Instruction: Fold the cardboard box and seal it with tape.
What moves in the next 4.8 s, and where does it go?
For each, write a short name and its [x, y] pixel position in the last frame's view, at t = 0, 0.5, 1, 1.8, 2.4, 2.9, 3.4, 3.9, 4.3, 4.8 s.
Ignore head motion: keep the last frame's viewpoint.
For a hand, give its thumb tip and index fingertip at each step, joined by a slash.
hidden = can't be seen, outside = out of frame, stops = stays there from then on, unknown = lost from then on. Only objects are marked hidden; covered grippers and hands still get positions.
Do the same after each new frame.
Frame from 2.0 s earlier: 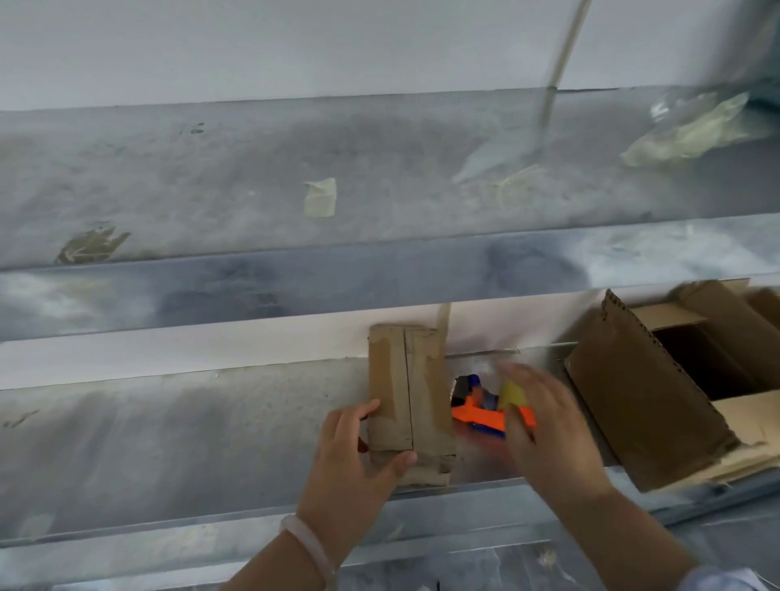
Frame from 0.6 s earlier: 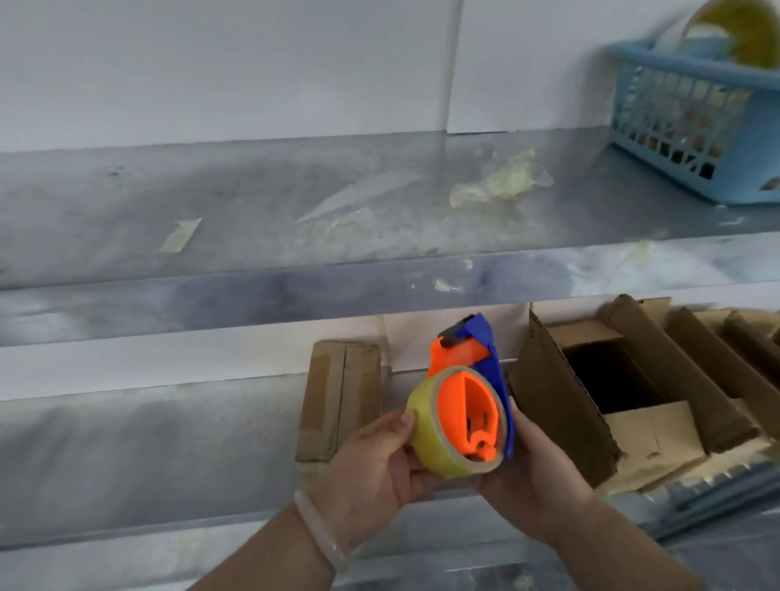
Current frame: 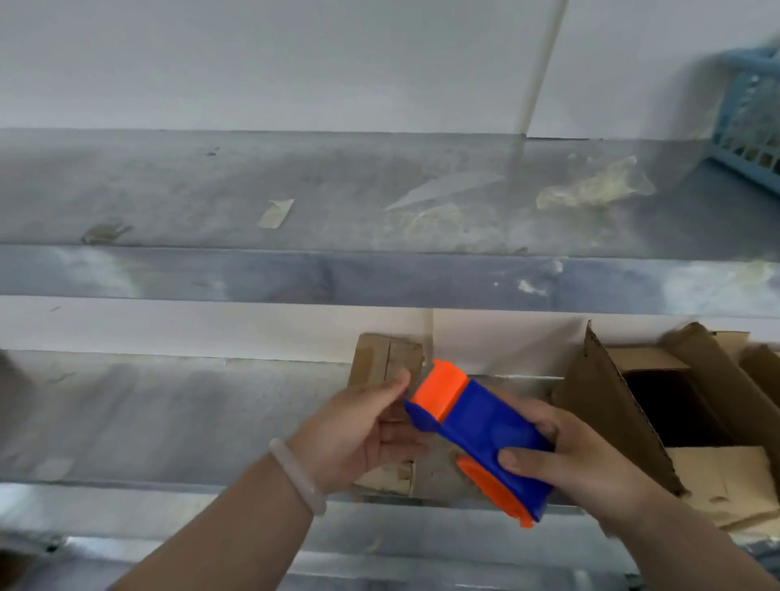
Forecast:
orange and blue tape dispenser: [481, 439] [460, 437] [452, 432] [430, 442] [429, 452] [427, 452] [482, 463] [493, 469] [479, 464] [469, 463]
left hand: [410, 372]/[430, 397] [397, 408]/[412, 415] [391, 414]/[411, 427] [366, 422]/[375, 427] [349, 414]/[354, 431] [348, 411]/[354, 426] [285, 409]/[288, 421] [322, 440]/[323, 455] [336, 438]/[337, 460] [338, 419]/[345, 411]
right hand: [496, 459]/[465, 403] [476, 459]/[437, 393] [473, 459]/[433, 396] [448, 467]/[416, 397] [445, 468]/[415, 402] [447, 474]/[415, 395] [502, 477]/[466, 407] [501, 482]/[471, 421] [485, 476]/[457, 418] [474, 476]/[449, 420]

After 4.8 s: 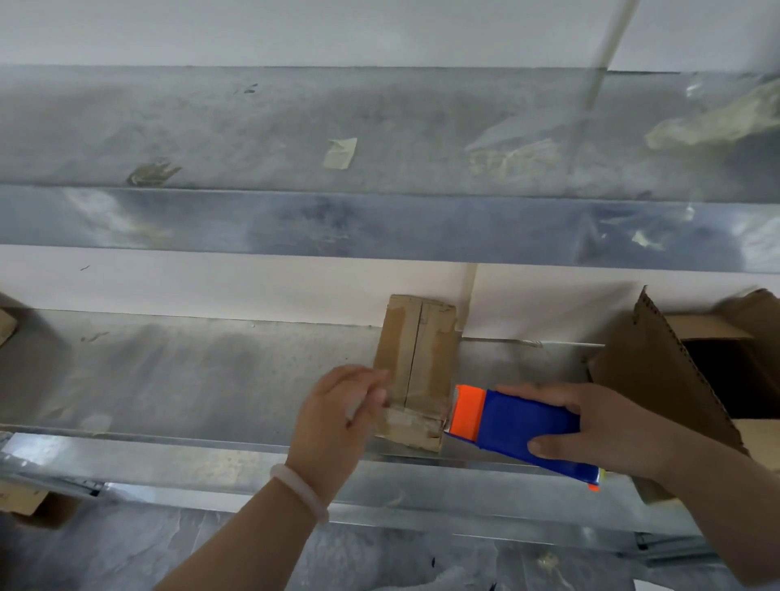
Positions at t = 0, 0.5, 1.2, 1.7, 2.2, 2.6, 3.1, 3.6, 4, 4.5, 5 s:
orange and blue tape dispenser: [524, 430] [538, 439] [495, 446] [538, 378] [519, 398] [511, 393] stops
left hand: [381, 382]/[385, 375] [425, 418]/[428, 402] [424, 417]/[429, 404] [413, 415]/[425, 393] [390, 405]/[396, 376] [383, 394]/[380, 358] [374, 383]/[369, 349] [374, 393]/[368, 347] [383, 369]/[393, 349] [379, 368]/[398, 355] [385, 373]/[395, 350]
right hand: [523, 442]/[496, 386] [547, 454]/[517, 393] [490, 451]/[476, 387] [543, 400]/[539, 356] [513, 461]/[515, 417] [506, 466]/[492, 429] [445, 391]/[446, 361] [438, 403]/[440, 372] [429, 381]/[434, 362] [444, 379]/[443, 366] [432, 384]/[432, 362]

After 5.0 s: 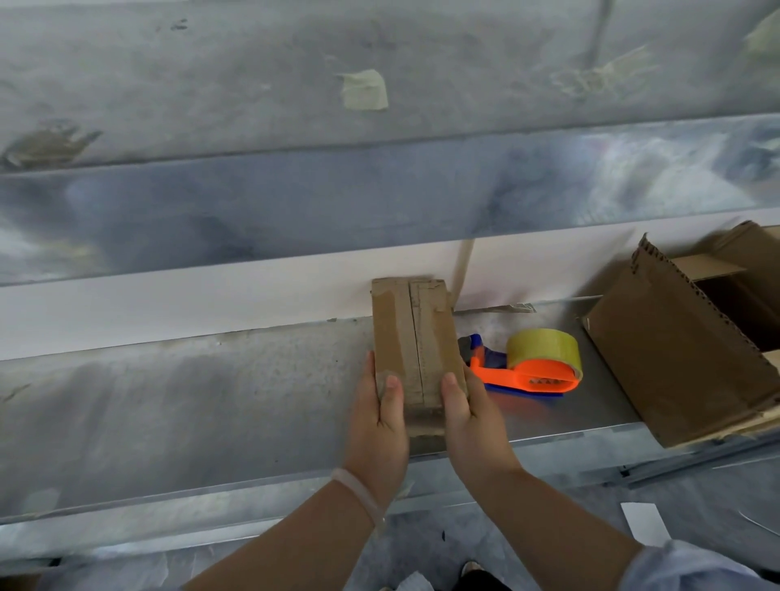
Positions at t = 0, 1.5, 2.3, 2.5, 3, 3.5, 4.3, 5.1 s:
small cardboard box: [417, 356] [382, 404] [368, 399] [380, 394] [413, 377] [408, 371] stops
orange and blue tape dispenser: [528, 366] [528, 366] [528, 366] [528, 366] [516, 366] [538, 373] [593, 373] [650, 467]
left hand: [393, 372]/[397, 345] [324, 351]/[294, 320] [334, 399]/[315, 360] [380, 422]/[338, 363] [423, 429]/[371, 365] [574, 398]/[595, 399] [560, 389]/[555, 374] [487, 404]/[506, 415]
right hand: [446, 374]/[439, 350] [449, 394]/[423, 396] [418, 355]/[458, 320] [394, 398]/[430, 349] [544, 374]/[537, 316] [539, 409]/[553, 351] [633, 356]/[570, 365] [702, 498]/[611, 429]

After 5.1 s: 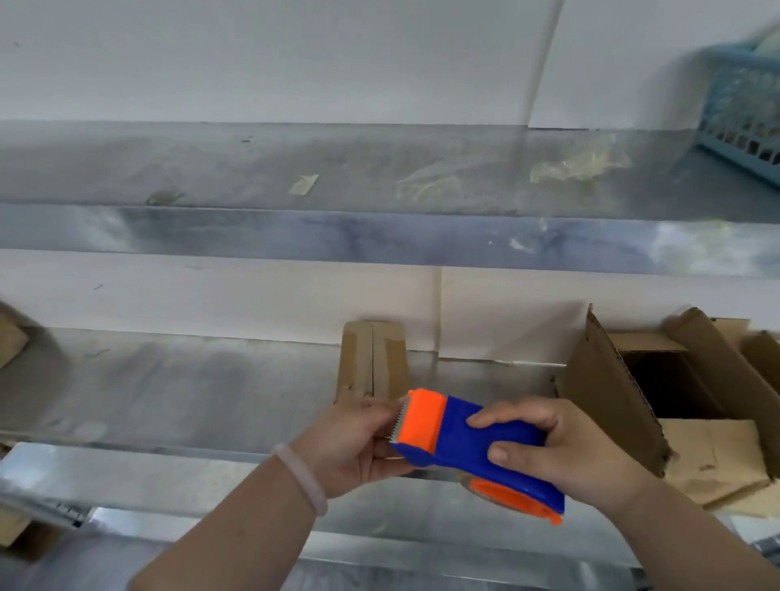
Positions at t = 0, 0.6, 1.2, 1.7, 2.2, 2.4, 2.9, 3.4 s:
orange and blue tape dispenser: [479, 448] [459, 448] [501, 426] [471, 418] [465, 418] [457, 418] [458, 415] [499, 412]
left hand: [411, 410]/[427, 424] [399, 427]/[418, 422] [313, 402]/[317, 421] [328, 407]/[332, 432] [329, 406]/[329, 444] [319, 395]/[326, 395] [367, 417]/[374, 403] [370, 416]/[376, 402]
right hand: [494, 465]/[473, 427] [465, 459]/[448, 428] [504, 429]/[490, 402] [465, 415]/[450, 394] [460, 414]/[444, 394] [450, 415]/[435, 392] [458, 414]/[440, 391] [500, 410]/[474, 384]

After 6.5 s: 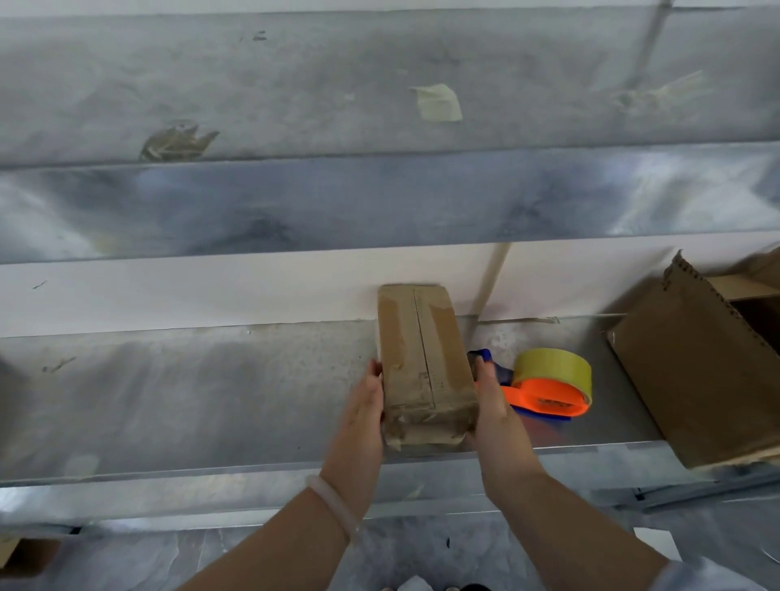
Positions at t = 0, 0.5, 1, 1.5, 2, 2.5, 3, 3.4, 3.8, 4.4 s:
small cardboard box: [425, 364] [417, 362] [416, 359] [416, 359] [415, 351] [412, 354] [394, 422] [367, 405] stops
left hand: [385, 372]/[395, 353] [398, 374]/[386, 344] [401, 406]/[397, 368] [380, 404]/[389, 367] [410, 361]/[384, 340] [378, 357]/[379, 339] [323, 357]/[294, 326] [311, 361]/[297, 332] [356, 394]/[366, 364] [362, 360]/[346, 339]
right hand: [452, 389]/[490, 363] [453, 374]/[435, 360] [443, 415]/[438, 369] [460, 405]/[444, 363] [426, 378]/[444, 346] [454, 369]/[444, 347] [450, 411]/[436, 395] [397, 378]/[408, 330] [384, 389]/[387, 372] [379, 363]/[389, 333]

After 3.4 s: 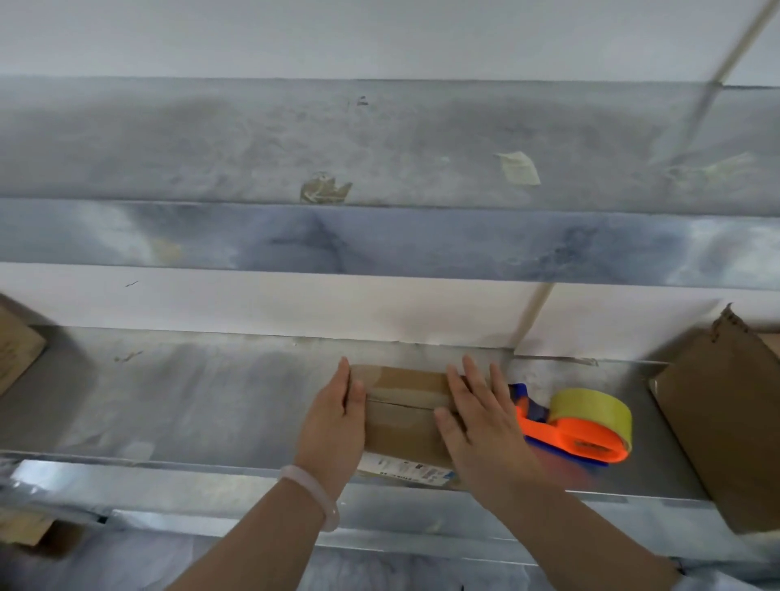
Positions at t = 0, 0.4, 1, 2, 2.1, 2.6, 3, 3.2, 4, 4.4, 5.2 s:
small cardboard box: [407, 424] [411, 424] [411, 424] [415, 421] [415, 423] [378, 434] [141, 457] outside outside outside outside
left hand: [358, 377]/[346, 348] [398, 412]/[407, 386] [405, 381]/[390, 359] [365, 360]/[367, 348] [350, 361]/[357, 352] [303, 432]/[310, 435] [52, 504]/[75, 498] outside outside outside [52, 399]/[96, 347]
right hand: [438, 401]/[450, 357] [425, 410]/[426, 395] [422, 385]/[431, 358] [463, 385]/[468, 350] [462, 383]/[474, 350] [438, 390]/[428, 364] [246, 421]/[243, 370] [113, 434]/[123, 374] outside/[5, 337] [13, 367]/[24, 327] [67, 428]/[146, 380]

